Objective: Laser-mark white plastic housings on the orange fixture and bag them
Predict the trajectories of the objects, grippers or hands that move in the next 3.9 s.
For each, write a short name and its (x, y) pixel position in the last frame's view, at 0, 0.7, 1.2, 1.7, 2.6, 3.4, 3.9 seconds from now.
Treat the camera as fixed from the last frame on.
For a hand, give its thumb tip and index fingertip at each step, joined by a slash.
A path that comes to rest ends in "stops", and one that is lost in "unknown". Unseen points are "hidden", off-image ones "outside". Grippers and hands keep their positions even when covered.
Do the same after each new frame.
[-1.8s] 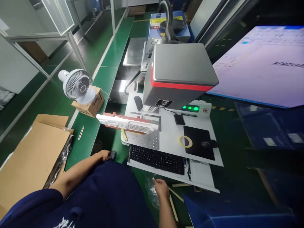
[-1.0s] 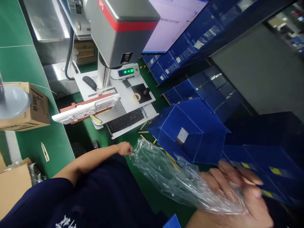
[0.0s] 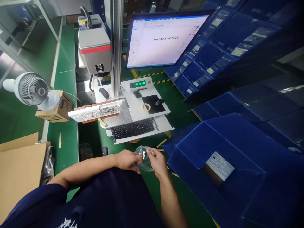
white plastic housing: (96, 111) (96, 111) (96, 111) (96, 111) (95, 109) (97, 112) (102, 123)
clear plastic bag: (144, 159) (142, 158) (136, 164) (123, 156) hidden (118, 134) (124, 140)
left hand: (139, 174)/(138, 165) (123, 142)/(124, 140) (123, 153)/(125, 148) (106, 151)/(105, 146) (86, 120)/(81, 119) (84, 120)/(79, 119) (81, 133)/(78, 134)
right hand: (146, 148)/(146, 148) (160, 154)/(163, 158) (146, 162)/(147, 162) (128, 149)/(132, 150) unknown

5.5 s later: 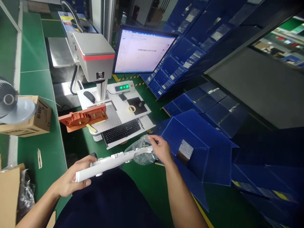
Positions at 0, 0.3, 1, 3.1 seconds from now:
white plastic housing: (115, 161) (111, 159) (122, 154) (188, 128)
clear plastic bag: (143, 152) (143, 153) (159, 141) (209, 104)
left hand: (91, 182)/(89, 179) (87, 180)/(95, 166) (103, 170)/(105, 156) (155, 184)/(141, 160)
right hand: (150, 136)/(148, 137) (147, 134)/(145, 134) (137, 132)/(134, 129) (169, 157)/(159, 138)

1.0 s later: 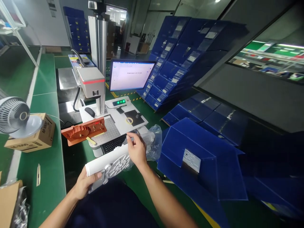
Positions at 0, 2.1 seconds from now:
white plastic housing: (117, 158) (167, 128)
clear plastic bag: (148, 143) (181, 109)
left hand: (99, 173)/(102, 163) (148, 185)/(135, 163)
right hand: (129, 137)/(127, 135) (159, 158)/(151, 142)

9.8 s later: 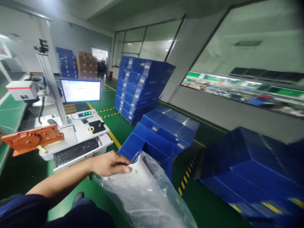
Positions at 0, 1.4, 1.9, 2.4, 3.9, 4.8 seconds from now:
white plastic housing: (142, 196) (84, 129) (113, 128) (89, 148) (57, 144) (45, 137)
clear plastic bag: (151, 198) hidden (92, 158) (109, 164) (83, 154) (68, 149)
left hand: (130, 172)/(136, 170) (49, 134)/(52, 137) (66, 136)/(71, 135) (76, 154)/(59, 141) (20, 154)/(13, 156) (16, 142)/(10, 147)

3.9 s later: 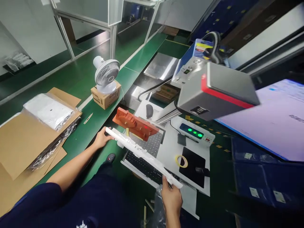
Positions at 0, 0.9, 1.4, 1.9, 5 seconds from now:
white plastic housing: (143, 156) (136, 127) (137, 125) stops
clear plastic bag: (158, 208) (145, 168) (148, 160) (149, 163) hidden
left hand: (115, 138)/(111, 130) (118, 114)/(114, 113) (119, 113)/(115, 112) (119, 113)/(115, 112) (144, 126)/(140, 116)
right hand: (164, 175)/(168, 177) (154, 140)/(154, 145) (155, 134)/(156, 138) (155, 134)/(155, 139) (149, 196)/(149, 199)

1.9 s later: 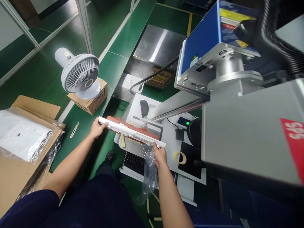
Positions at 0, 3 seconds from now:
left hand: (108, 123)/(103, 121) (140, 135)/(133, 122)
right hand: (153, 140)/(153, 143) (151, 202)/(152, 205)

